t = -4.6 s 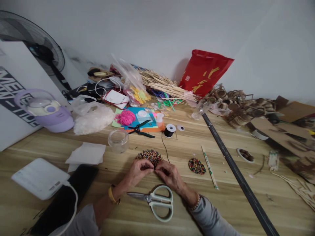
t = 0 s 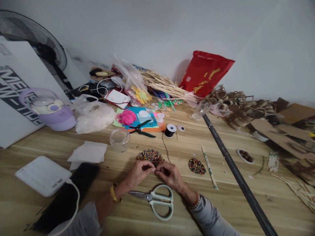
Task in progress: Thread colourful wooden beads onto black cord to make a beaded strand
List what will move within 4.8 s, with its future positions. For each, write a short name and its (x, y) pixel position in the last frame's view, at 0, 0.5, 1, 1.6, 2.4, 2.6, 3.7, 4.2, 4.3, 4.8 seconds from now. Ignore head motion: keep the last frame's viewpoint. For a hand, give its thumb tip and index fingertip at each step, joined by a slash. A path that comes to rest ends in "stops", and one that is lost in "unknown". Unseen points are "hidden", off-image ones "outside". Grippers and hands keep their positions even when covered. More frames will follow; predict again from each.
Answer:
right hand: (156, 172)/(157, 174) (156, 170)/(157, 173) (165, 163)/(165, 165) (162, 168)/(163, 170) (159, 170)/(158, 173) (158, 170)/(158, 173) (158, 171)/(158, 174) stops

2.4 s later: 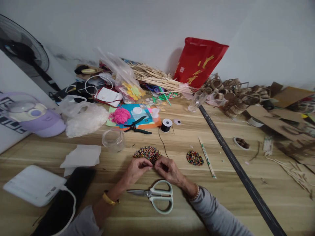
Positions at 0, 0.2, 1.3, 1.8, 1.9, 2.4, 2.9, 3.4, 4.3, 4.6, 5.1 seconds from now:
right hand: (156, 167)/(156, 170) (156, 167)/(156, 170) (155, 168)/(156, 170) (155, 169)/(155, 171) (154, 169)/(155, 171) (154, 169)/(154, 171) (153, 170)/(154, 171) (153, 173)/(154, 171) (154, 170)/(155, 172) (155, 169)/(155, 171) (166, 161)/(167, 162)

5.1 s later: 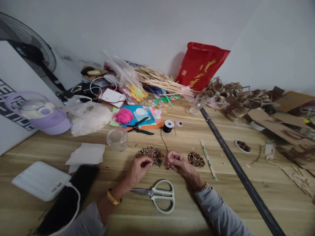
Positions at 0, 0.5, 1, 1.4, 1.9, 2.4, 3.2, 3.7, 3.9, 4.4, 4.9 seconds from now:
left hand: (151, 163)/(153, 165) (151, 166)/(153, 167) (152, 165)/(154, 167) (152, 165)/(154, 167) (154, 169)/(156, 168) stops
right hand: (169, 160)/(169, 162) (165, 164)/(166, 163) (164, 163)/(165, 164) (163, 166)/(164, 167) (160, 169)/(162, 171) stops

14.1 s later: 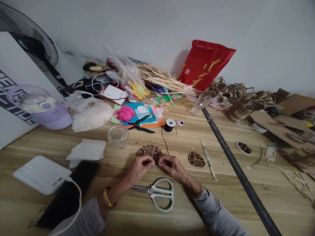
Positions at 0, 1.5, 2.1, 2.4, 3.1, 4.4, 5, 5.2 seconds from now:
right hand: (159, 165)/(160, 167) (163, 161)/(164, 162) (159, 165)/(161, 167) stops

